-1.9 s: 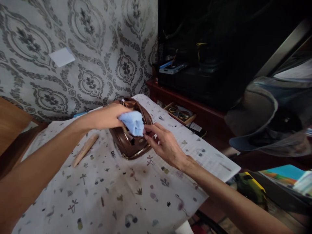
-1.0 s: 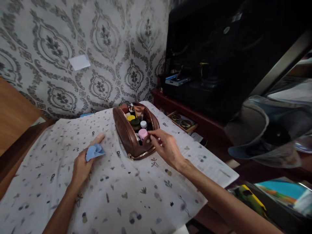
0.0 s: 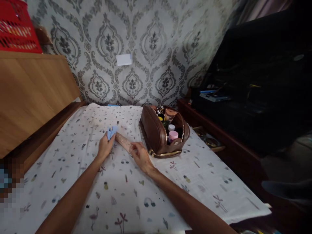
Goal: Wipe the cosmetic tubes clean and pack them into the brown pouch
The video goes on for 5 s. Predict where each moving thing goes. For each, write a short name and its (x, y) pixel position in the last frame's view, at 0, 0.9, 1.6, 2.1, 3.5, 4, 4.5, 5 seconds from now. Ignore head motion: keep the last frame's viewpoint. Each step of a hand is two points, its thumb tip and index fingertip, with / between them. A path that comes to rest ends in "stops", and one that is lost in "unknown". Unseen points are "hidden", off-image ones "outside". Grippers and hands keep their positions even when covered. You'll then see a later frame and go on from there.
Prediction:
blue cleaning cloth: (112, 133) (122, 151) (130, 146) (126, 143) (123, 143) (117, 140) (130, 147) (115, 140)
beige cosmetic tube: (125, 144) (122, 153) (127, 152) (127, 152) (126, 151) (123, 150) (119, 147) (124, 148)
left hand: (114, 134)/(113, 133) (119, 156)/(123, 150) (130, 149)/(131, 145) (123, 145)/(124, 143) (120, 148)/(124, 145) (112, 142)/(116, 139) (128, 155)/(134, 151) (113, 144)/(117, 140)
right hand: (132, 149)/(129, 144) (135, 152)/(132, 142) (134, 153)/(133, 145) (132, 155)/(132, 148) (135, 156)/(135, 151) (135, 156)/(134, 147) (136, 155)/(136, 153) (135, 152)/(133, 146)

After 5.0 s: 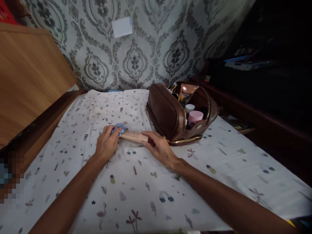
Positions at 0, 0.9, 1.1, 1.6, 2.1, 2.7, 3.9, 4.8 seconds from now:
blue cleaning cloth: (118, 129) (124, 130) (124, 130) (138, 132) (122, 129) (120, 129) (134, 146) (130, 149)
beige cosmetic tube: (131, 136) (134, 138) (135, 139) (129, 133) (135, 137) (136, 136) (141, 139) (145, 139)
left hand: (117, 133)/(122, 128) (124, 137)/(129, 130) (124, 136)/(129, 130) (135, 146)/(144, 138) (122, 136)/(126, 129) (124, 138)/(130, 128) (134, 147)/(137, 132) (134, 146)/(129, 149)
right hand: (144, 141)/(141, 134) (144, 142)/(142, 137) (143, 148)/(141, 138) (144, 144)/(144, 144) (143, 146)/(142, 134) (144, 138)/(144, 140) (142, 138)/(145, 141) (143, 140)/(140, 136)

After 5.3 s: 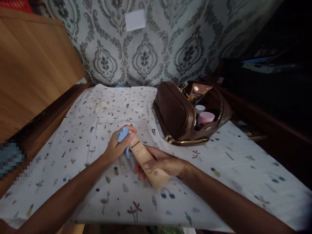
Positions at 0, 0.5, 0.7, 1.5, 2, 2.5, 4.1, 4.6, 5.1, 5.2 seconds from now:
blue cleaning cloth: (124, 136) (119, 133) (118, 131) (117, 131) (117, 131) (118, 131) (130, 146) (142, 123) (195, 73) (194, 71)
beige cosmetic tube: (145, 159) (144, 152) (141, 148) (142, 150) (143, 153) (141, 150) (146, 146) (156, 119) (225, 89) (220, 91)
left hand: (133, 133)/(135, 134) (127, 126)/(129, 132) (125, 125)/(128, 131) (125, 124)/(129, 130) (126, 124)/(129, 131) (126, 125)/(129, 132) (145, 146)/(142, 150) (158, 115)/(145, 124) (226, 60)/(202, 63) (220, 62)/(203, 57)
right hand: (145, 165)/(133, 151) (145, 139)/(132, 144) (142, 148)/(136, 139) (142, 146)/(137, 141) (143, 149)/(139, 146) (136, 159)/(135, 148) (150, 152)/(141, 141) (167, 139)/(158, 130) (239, 105)/(231, 110) (235, 96)/(241, 102)

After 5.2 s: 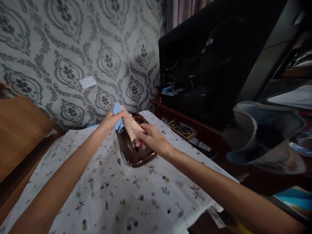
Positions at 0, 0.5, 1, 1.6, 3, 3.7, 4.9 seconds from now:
blue cleaning cloth: (118, 117) (123, 114) (125, 114) (130, 114) (123, 129) (117, 121) (111, 120)
beige cosmetic tube: (131, 127) (133, 126) (133, 124) (131, 118) (135, 128) (132, 131) (134, 130)
left hand: (126, 111)/(122, 108) (129, 114)/(126, 115) unknown
right hand: (133, 131)/(136, 133) (135, 131)/(137, 135) (136, 130)/(136, 131) (134, 120)/(131, 121) (134, 126)/(132, 124) (135, 132)/(134, 135) (134, 123)/(130, 125)

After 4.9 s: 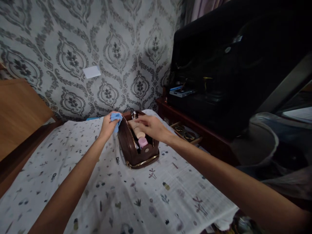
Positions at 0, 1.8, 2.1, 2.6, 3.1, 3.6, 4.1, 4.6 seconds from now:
blue cleaning cloth: (117, 119) (99, 128) (105, 147) stops
left hand: (120, 119)/(121, 116) (106, 129)/(102, 120) (112, 136)/(111, 133) (123, 112)/(125, 118) (123, 106)/(121, 104) (130, 107)/(131, 106) (128, 121)/(137, 112) (134, 142)/(150, 137)
right hand: (139, 123)/(134, 124) (125, 130)/(130, 120) (124, 130)/(130, 120) (124, 130)/(128, 122) (124, 130)/(128, 122) (124, 130)/(134, 114) (140, 126)/(137, 116) (146, 124)/(141, 118)

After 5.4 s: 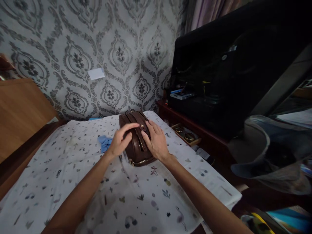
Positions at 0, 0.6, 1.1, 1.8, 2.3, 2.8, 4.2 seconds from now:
left hand: (131, 131)/(137, 124) (127, 112)/(124, 115) unknown
right hand: (142, 131)/(145, 122) (149, 134)/(148, 125) stops

